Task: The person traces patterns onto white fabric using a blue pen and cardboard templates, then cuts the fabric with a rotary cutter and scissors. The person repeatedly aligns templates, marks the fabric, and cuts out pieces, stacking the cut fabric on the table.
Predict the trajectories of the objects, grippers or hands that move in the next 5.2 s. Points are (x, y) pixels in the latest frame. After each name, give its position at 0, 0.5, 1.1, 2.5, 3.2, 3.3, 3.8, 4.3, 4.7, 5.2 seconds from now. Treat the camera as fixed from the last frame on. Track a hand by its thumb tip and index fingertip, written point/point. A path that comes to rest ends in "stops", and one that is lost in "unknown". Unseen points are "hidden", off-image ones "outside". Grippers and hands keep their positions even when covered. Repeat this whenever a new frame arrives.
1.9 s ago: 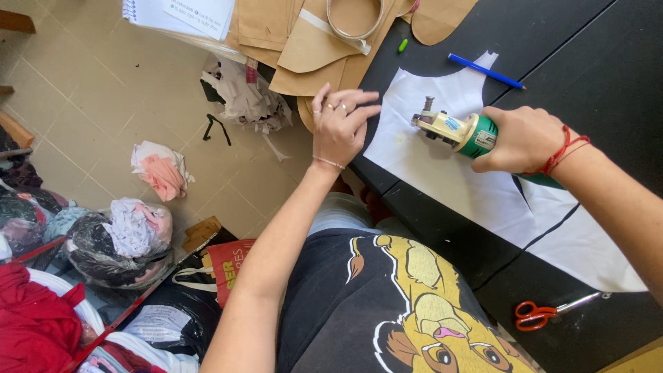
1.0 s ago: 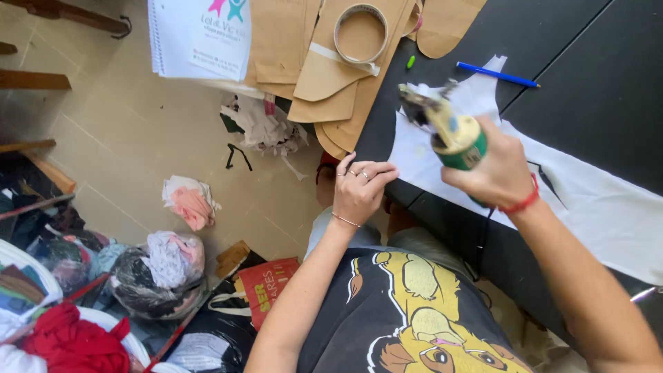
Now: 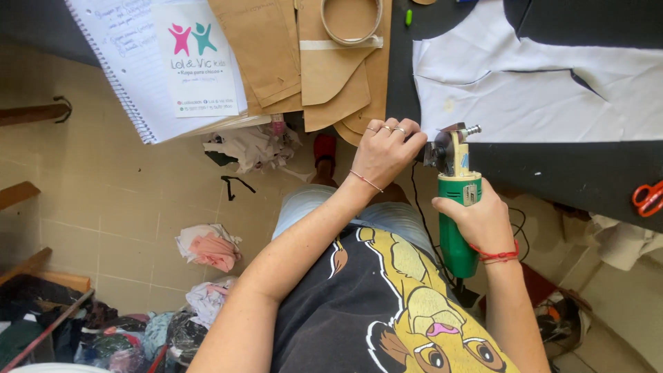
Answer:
green electric rotary cutter: (458, 197) (467, 177) (466, 166) (481, 175) outside (653, 192) (617, 138) (626, 92) (609, 124) (627, 126)
white fabric sleeve piece: (502, 107) (505, 113) (515, 111) (527, 121) (584, 115) (570, 115) (514, 119) (510, 124) stops
curved white fabric offcut: (477, 44) (477, 44) (477, 44) (477, 44) (477, 44) (477, 44) (477, 44) (484, 45) (540, 32) (234, 159)
left hand: (422, 130)/(416, 140) (416, 130)/(415, 138) (406, 123)/(404, 131) (256, 170)/(246, 160) (466, 106)/(445, 84) (463, 113)/(444, 99) (524, 105)/(558, 79) (533, 91)/(545, 73) (502, 67)/(508, 15) (255, 163)/(245, 157)
right hand: (431, 202)/(460, 189) (440, 185)/(466, 172) (441, 180)/(463, 163) (465, 188)/(477, 172) (656, 205)/(650, 198) (641, 196)/(641, 185) (602, 141)/(609, 137) (605, 90)/(621, 93) (598, 129)/(602, 118) (609, 133)/(628, 112)

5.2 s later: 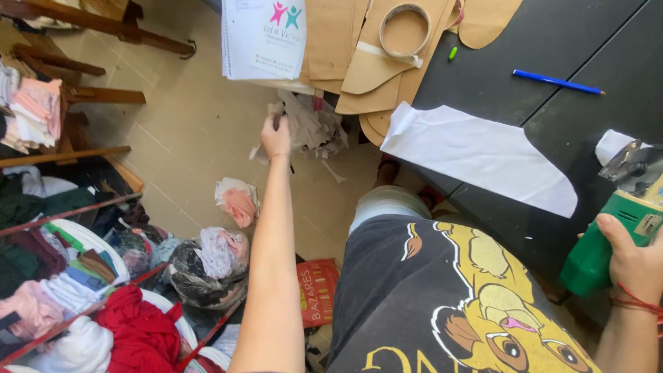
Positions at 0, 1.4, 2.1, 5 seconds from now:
green electric rotary cutter: (627, 216) (611, 247) outside hidden
long white fabric strip: (616, 147) (616, 147) (616, 147) outside
white fabric sleeve piece: (479, 155) outside outside hidden
right hand: (605, 215)/(636, 205) (586, 242)/(603, 257) outside outside

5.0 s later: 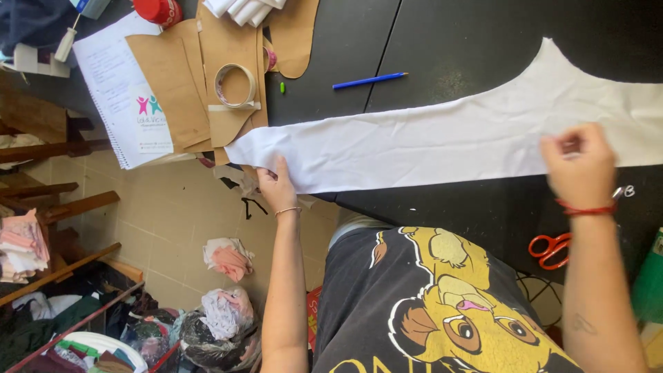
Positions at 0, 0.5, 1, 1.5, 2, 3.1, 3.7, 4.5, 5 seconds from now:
blue pen: (370, 80) (370, 80) (370, 80) (370, 80) (373, 89) (337, 129) (323, 84) (389, 150) (276, 137)
roll of tape: (235, 85) (235, 85) (226, 84) (280, 39) (254, 44) stops
long white fabric strip: (482, 135) (432, 143) (411, 143) (411, 143) (411, 143) (400, 140) (391, 146) (377, 143) (369, 147)
brown template with white tape strip: (230, 67) (230, 67) (230, 67) (212, 59) (193, 61) (116, 89) stops
left hand: (278, 159)/(272, 156) (254, 172)/(249, 174) (240, 102)/(212, 91) (248, 114)/(207, 91) (215, 115)/(178, 90) (260, 146)/(250, 143) (264, 80)/(261, 75) (242, 146)/(243, 134) (244, 124)/(241, 96)
right hand: (554, 141)/(564, 140) (446, 155)/(462, 123) (350, 133)/(345, 117) (319, 78)/(319, 52) (388, 90)/(389, 83) (325, 147)/(316, 121) (326, 95)/(325, 86) (379, 153)/(384, 155) (284, 143)/(277, 132)

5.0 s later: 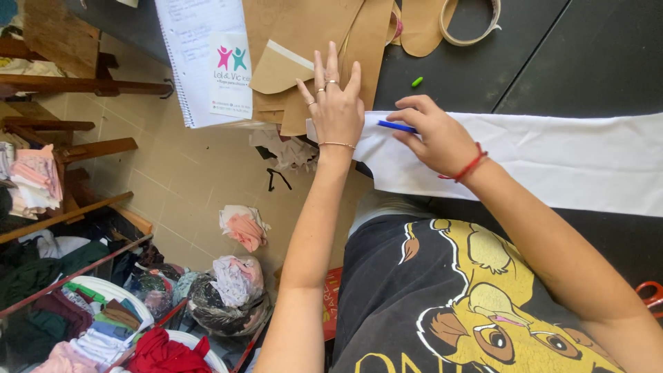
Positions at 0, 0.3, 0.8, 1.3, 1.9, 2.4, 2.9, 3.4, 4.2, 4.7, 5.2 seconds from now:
blue pen: (399, 127) (383, 132) (382, 82) (369, 75) (376, 156) (418, 145) (654, 21) (443, 94) outside outside outside
long white fabric strip: (518, 161) (528, 160) (591, 156) stops
brown template with white tape strip: (306, 36) (299, 11) (298, 1) (306, 19) stops
large curved brown template: (368, 52) (368, 52) (352, 64) (341, 74) (351, 116) (379, 104) (569, 24) (561, 9) hidden hidden hidden
stack of curved brown templates: hidden hidden hidden hidden (334, 234) (351, 203) (357, 201) (372, 190) outside outside outside
yellow bodysuit template: hidden hidden hidden hidden hidden (356, 167) (374, 81) (404, 90) (414, 22) stops
narrow brown sleeve template: hidden hidden hidden hidden (290, 159) (317, 138) (332, 130) (351, 112) (394, 37) (417, 40) (416, 24)
left hand: (348, 102)/(358, 69) (308, 88)/(316, 61) (301, 78)/(306, 47) (335, 166)/(315, 123) (273, 167)/(290, 151) (318, 162)/(315, 158) (324, 164)/(317, 154) (336, 160)/(340, 147) (348, 111)/(350, 102) (346, 113)/(349, 107) (358, 115)/(352, 105)
right hand: (401, 135)/(395, 120) (397, 139)/(390, 134) (366, 107)/(376, 94) (358, 102)/(363, 100) (366, 179)/(374, 178) (408, 152)/(415, 153) (604, 34)/(620, 15) (417, 106)/(420, 113) outside outside outside

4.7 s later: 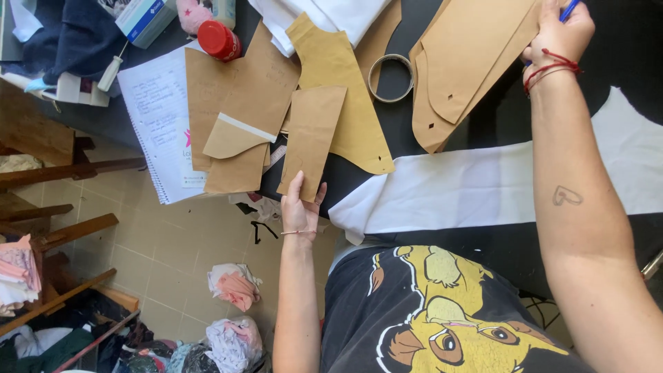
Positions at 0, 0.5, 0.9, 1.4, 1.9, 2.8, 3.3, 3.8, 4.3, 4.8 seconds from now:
blue pen: (570, 10) (528, 21) (423, 102) (457, 93) (421, 76) (351, 159) (502, 65) (379, 139) (396, 145) (391, 149)
brown template with white tape strip: (257, 95) (257, 95) (257, 95) (257, 95) (257, 95) (297, 131) (442, 53) (438, 70) stops
stack of curved brown templates: (477, 57) (466, 84) stops
yellow bodysuit template: (347, 98) (347, 98) (347, 98) (357, 86) (371, 74) (430, 134) stops
narrow brown sleeve template: (312, 140) (312, 132) (395, 97) (516, 74) stops
short brown sleeve template: (235, 172) (235, 172) (235, 172) (235, 172) (235, 172) (235, 172) (245, 126) (302, 118) (304, 125) hidden
wide brown sleeve template: (207, 93) (207, 93) (207, 93) (207, 93) (207, 93) (207, 93) (207, 93) (207, 93) (202, 109) (311, 121)
left hand: (300, 173)/(303, 166) (311, 173)/(306, 163) (353, 160)/(339, 144) (358, 134)/(341, 118) (320, 112)/(317, 94) (268, 207)/(270, 201) (260, 181)/(232, 139) (315, 170)/(290, 142) (220, 155)/(202, 147) (300, 167)/(284, 151)
right hand: outside/(555, 13) (493, 41)/(494, 25) (403, 110)/(413, 109) (439, 102)/(446, 90) (392, 95)/(404, 71) (337, 167)/(338, 165) (469, 68)/(493, 52) (368, 145)/(365, 141) (382, 155)/(381, 147) (380, 159)/(375, 153)

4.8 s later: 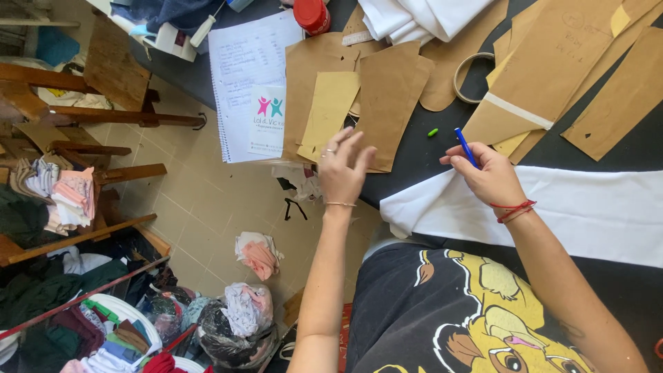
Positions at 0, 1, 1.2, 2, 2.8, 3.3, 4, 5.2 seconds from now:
blue pen: (467, 150) (453, 148) (455, 149) (499, 179) (585, 220) outside (457, 233) (452, 235)
long white fabric strip: (565, 207) (565, 207) (565, 207) (565, 207) outside (616, 233) (624, 225) outside
long tapered brown template: (306, 78) (364, 92) (362, 92) (417, 146) (496, 218) (568, 144) (628, 96) (628, 96)
left hand: (368, 151)/(356, 132) (362, 148)/(361, 135) (357, 153)/(346, 135) (455, 212)/(443, 198) (362, 186)/(364, 174) (415, 228)/(407, 229) (363, 190)/(348, 190) (439, 171)/(424, 161)
right hand: (453, 158)/(448, 152) (444, 159)/(433, 156) (444, 161)/(435, 157) (474, 196)/(481, 181) (560, 232)/(569, 224) (642, 182)/(659, 175) (461, 231)/(452, 228) (461, 249)/(462, 240)

